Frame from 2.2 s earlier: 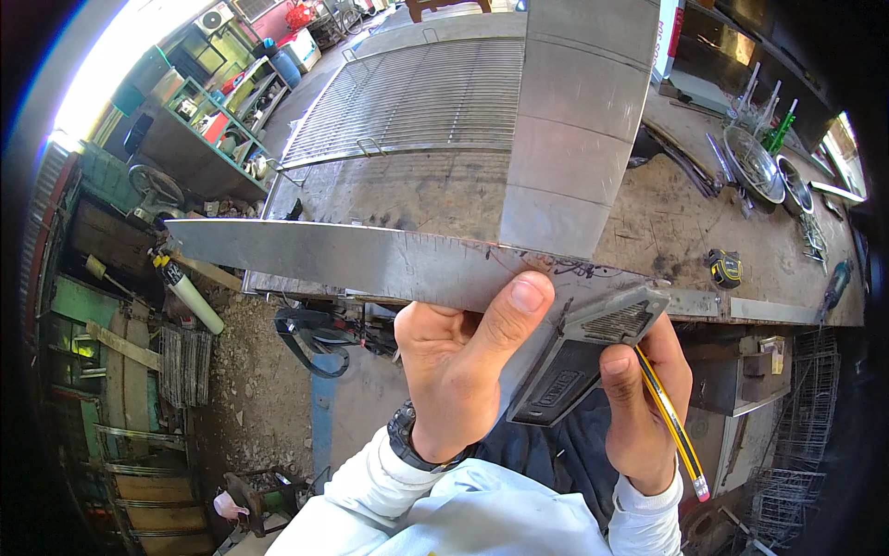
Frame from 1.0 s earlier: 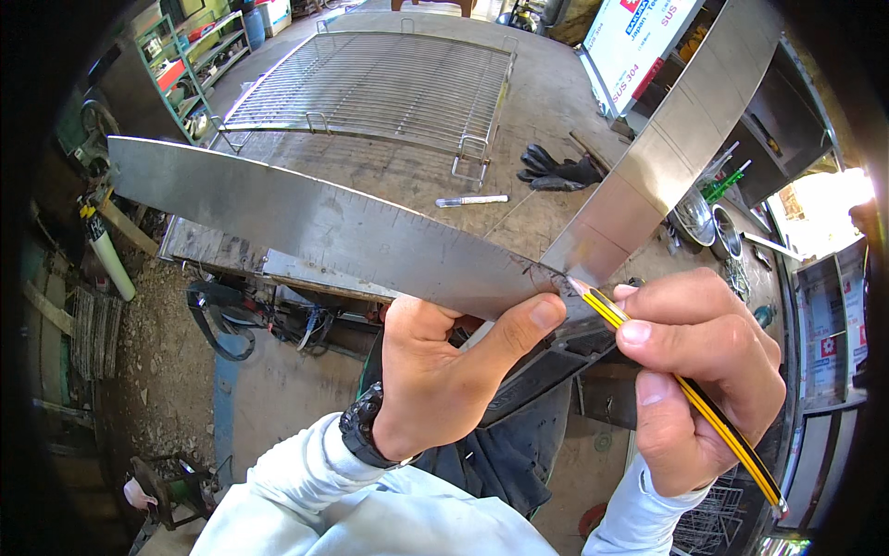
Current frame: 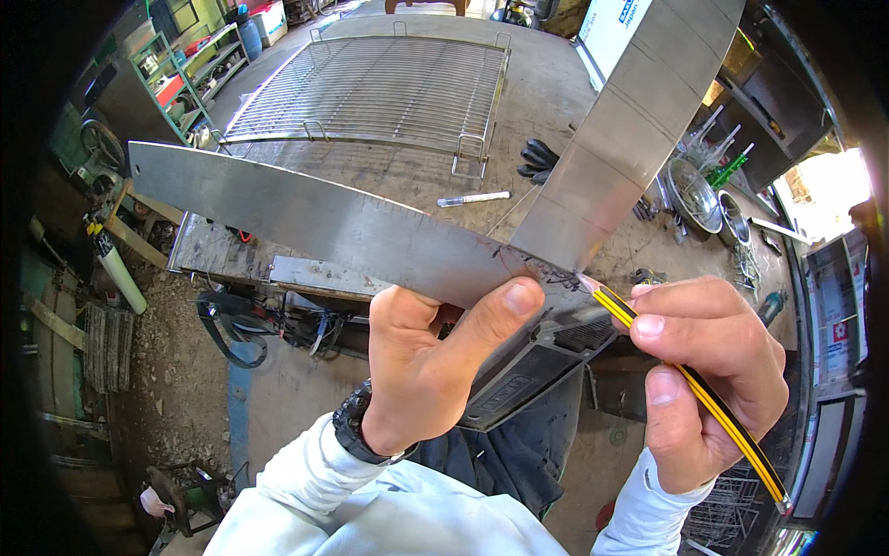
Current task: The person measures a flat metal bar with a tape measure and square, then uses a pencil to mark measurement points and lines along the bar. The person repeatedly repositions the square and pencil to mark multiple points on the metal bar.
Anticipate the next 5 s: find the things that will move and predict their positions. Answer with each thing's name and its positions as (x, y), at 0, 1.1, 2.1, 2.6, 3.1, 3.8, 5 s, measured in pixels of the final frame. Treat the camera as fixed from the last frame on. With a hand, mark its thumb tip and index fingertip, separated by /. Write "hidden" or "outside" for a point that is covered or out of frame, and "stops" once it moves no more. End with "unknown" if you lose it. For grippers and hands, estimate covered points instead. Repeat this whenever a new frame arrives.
steel try square with black handle: (438, 259) (411, 217) (378, 294) (377, 269) (384, 270) (404, 278) (412, 282)
flat metal bar with pencil lines: (604, 174) (543, 146) (478, 201) (480, 195) (484, 195) (541, 206) (548, 216)
yellow and black pencil: (694, 382) (618, 373) (563, 399) (580, 393) (585, 388) (631, 392) (639, 391)
left hand: (529, 286)/(528, 281) (496, 243)/(496, 245) (444, 309)/(441, 287) (450, 294)/(440, 261) (449, 291)/(450, 273) (488, 306)/(483, 288) (493, 312)/(489, 290)
right hand: (654, 385)/(656, 331) (559, 327)/(557, 290) (492, 367)/(493, 342) (504, 361)/(507, 329) (511, 360)/(513, 325) (588, 378)/(600, 336) (598, 376)/(599, 336)

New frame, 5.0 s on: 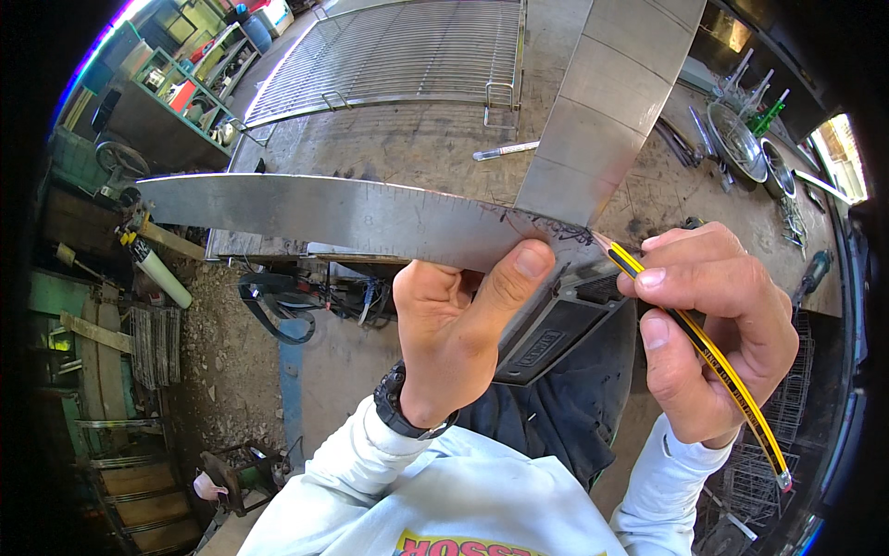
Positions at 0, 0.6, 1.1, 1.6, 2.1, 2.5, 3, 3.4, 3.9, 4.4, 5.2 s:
steel try square with black handle: (444, 229) (454, 223) (466, 232) (466, 209) (415, 239) (448, 248) (444, 268) (456, 262) (473, 249) (502, 259) (506, 274)
flat metal bar with pencil lines: (590, 146) (599, 147) (629, 152) (588, 123) (504, 136) (563, 116) (579, 132) (584, 159) (608, 158) (651, 168) (659, 168)
yellow and black pencil: (706, 347) (710, 348) (687, 356) (665, 361) (552, 354) (580, 351) (593, 377) (593, 408) (606, 400) (719, 349) (821, 278)
left hand: (538, 257)/(532, 234) (544, 252)/(547, 231) (563, 264)/(560, 237) (540, 230)/(540, 213) (466, 259)/(479, 266) (515, 263)/(512, 250) (515, 284)/(508, 251) (528, 286)/(528, 264) (537, 281)/(540, 268) (560, 286)/(559, 269) (557, 300)/(559, 283)
right hand: (659, 329)/(660, 280) (665, 329)/(662, 283) (637, 313)/(634, 286) (623, 280)/(592, 264) (539, 284)/(518, 299) (569, 274)/(540, 286) (583, 300)/(552, 303) (595, 322)/(563, 294) (627, 333)/(589, 284) (688, 325)/(713, 293) (815, 252)/(817, 218)

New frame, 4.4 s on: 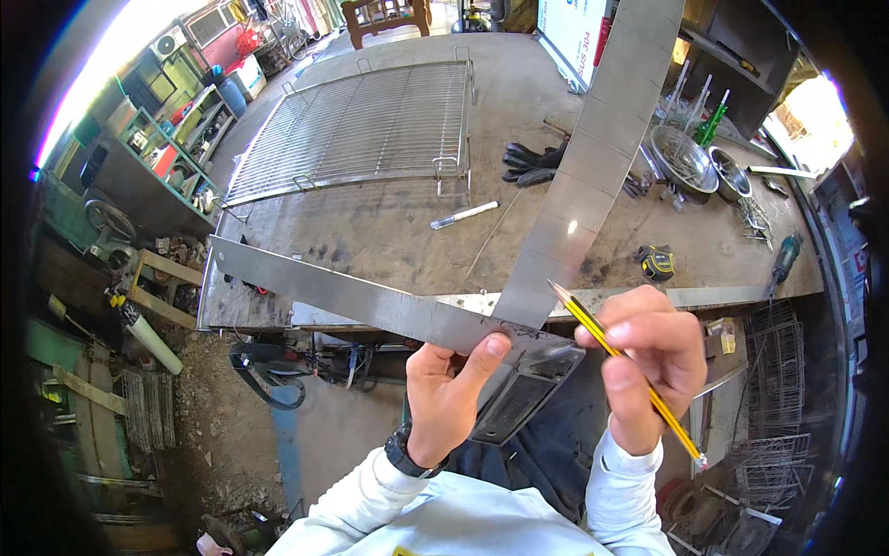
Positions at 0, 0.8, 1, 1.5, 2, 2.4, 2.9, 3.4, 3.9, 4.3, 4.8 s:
steel try square with black handle: (444, 324) (449, 336) (448, 336) (449, 339) (457, 343) (456, 347) (437, 331) (420, 301) (433, 295) (432, 299) (439, 298)
flat metal bar with pencil lines: (567, 222) (575, 220) (580, 226) (586, 225) (590, 214) (587, 216) (572, 220) (513, 211) (518, 226) (516, 230) (527, 233)
yellow and black pencil: (628, 373) (724, 286) (742, 272) (788, 232) (835, 193) (839, 157) hidden (562, 365) (571, 370) stops
left hand: (495, 340)/(495, 325) (494, 352)/(498, 336) (499, 354)/(500, 339) (504, 357)/(502, 344) (495, 354)/(495, 347) (497, 358)/(502, 351) (490, 349)/(492, 331) (474, 314)/(473, 308) (478, 317)/(478, 306) (474, 319)/(478, 307) (486, 317)/(481, 306)
right hand: (597, 357)/(612, 327) (710, 266)/(713, 232) (730, 239)/(728, 205) (783, 185)/(772, 160) (819, 122)/(802, 108) unknown

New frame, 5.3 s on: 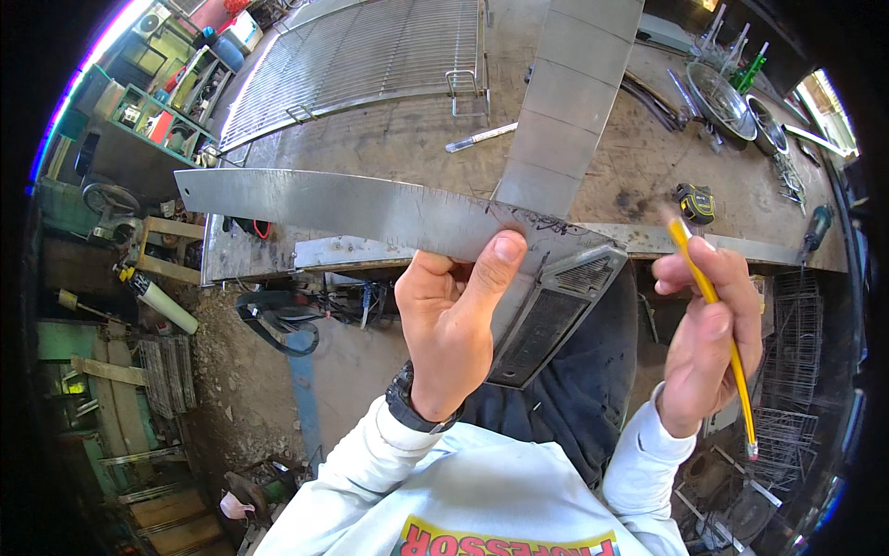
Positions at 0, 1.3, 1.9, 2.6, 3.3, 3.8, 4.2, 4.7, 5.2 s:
steel try square with black handle: (444, 222) (485, 238) (485, 236) (451, 218) (446, 256) (441, 255) (449, 246) (516, 198) (568, 297)
flat metal bar with pencil lines: (556, 139) (636, 165) (633, 168) (563, 142) (547, 179) (539, 184) (556, 171) (640, 191) (618, 331)
yellow and black pencil: (722, 327) (680, 329) (678, 320) (734, 316) (634, 358) (633, 358) (636, 355) (646, 363) (623, 423)
left hand: (511, 246)/(505, 234) (559, 269)/(555, 250) (562, 270)/(559, 246) (518, 241)/(512, 230) (510, 290)/(500, 264) (505, 285)/(494, 261) (510, 274)/(502, 257) (571, 252)/(560, 242) (579, 344)/(572, 340)
right hand: (713, 310)/(706, 236) (643, 307)/(628, 275) (645, 306)/(633, 277) (680, 274)/(670, 256) (559, 317)/(551, 299) (556, 318)/(549, 298) (564, 313)/(556, 294) (594, 308)/(577, 287) (608, 387)/(601, 382)

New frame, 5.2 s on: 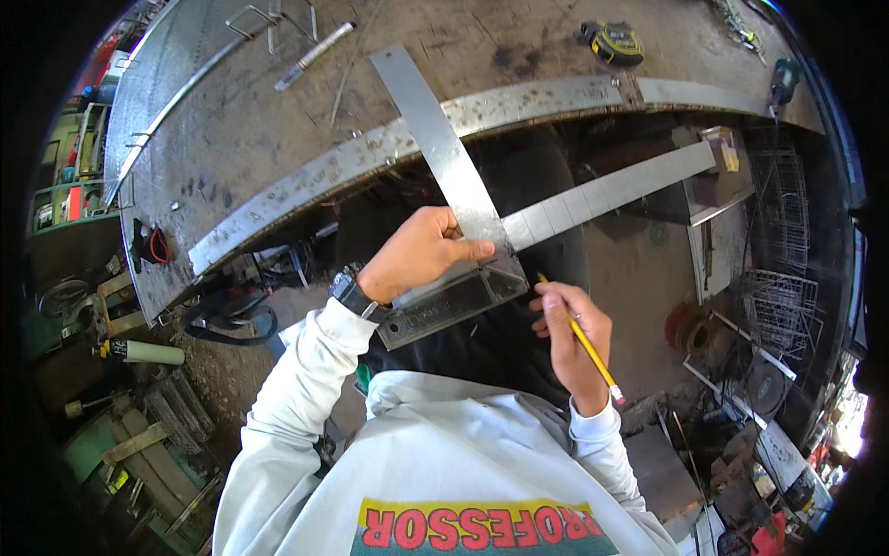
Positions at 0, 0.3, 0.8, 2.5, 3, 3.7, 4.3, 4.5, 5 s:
steel try square with black handle: (465, 195) (469, 209) (472, 222) (472, 225) (476, 223) (426, 209) (435, 113) (397, 124) (413, 170)
flat metal bar with pencil lines: (545, 220) (530, 236) (526, 250) (527, 251) (530, 251) (562, 227) (465, 169) (429, 180) (457, 211)
yellow and black pencil: (581, 336) (594, 322) (572, 314) (540, 322) (556, 346) (471, 231) (471, 142) (446, 144) (466, 172)
left hand: (494, 250)/(490, 244) (491, 261)/(488, 252) (482, 268)/(476, 258) (477, 267)/(466, 264) (481, 266)/(470, 259) (442, 270)/(440, 255) (440, 189)/(416, 118) (417, 259)/(414, 150) (397, 294)/(436, 220)
right hand: (548, 296)/(540, 289) (563, 290)/(558, 269) (542, 287)/(540, 262) (522, 293)/(515, 263) (536, 323)/(528, 310) (456, 252)/(465, 243) (450, 159)/(466, 154) (430, 166)/(450, 159) (443, 196)/(477, 199)

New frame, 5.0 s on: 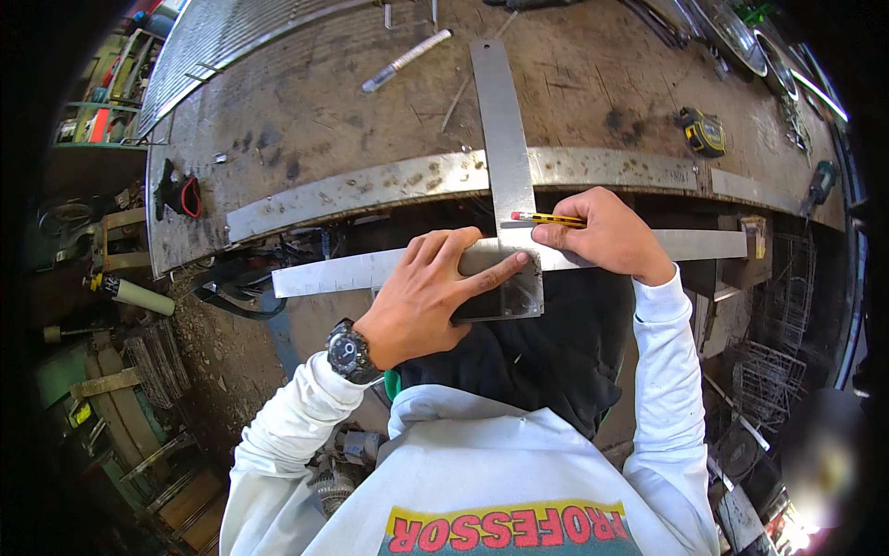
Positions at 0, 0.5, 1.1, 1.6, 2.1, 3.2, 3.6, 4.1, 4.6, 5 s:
steel try square with black handle: (514, 203) (582, 296) (619, 338) (625, 325) (611, 323) (604, 322) (588, 316) stops
flat metal bar with pencil lines: (545, 254) (595, 334) (613, 371) (623, 366) (616, 364) (604, 356) (592, 352) stops
yellow and black pencil: (558, 218) (632, 318) (632, 369) (632, 347) (629, 347) (640, 404) (620, 414) (602, 406) (592, 435) (634, 385)
left hand: (463, 316)/(531, 261) (511, 367)/(587, 338) (549, 380)/(612, 375) (564, 394)/(617, 365) (556, 397)/(606, 367) (546, 385)/(598, 359) (526, 382)/(580, 352) (525, 379)/(579, 350) (523, 374)/(583, 350) (523, 366)/(580, 349)
right hand: (535, 237)/(559, 245) (608, 325)/(622, 324) (618, 369)/(626, 372) (623, 351)/(632, 360) (619, 350)/(629, 354) (634, 398)/(636, 385) (609, 405)/(620, 389) (594, 393)/(607, 377) (583, 424)/(585, 416) (635, 363)/(642, 358)

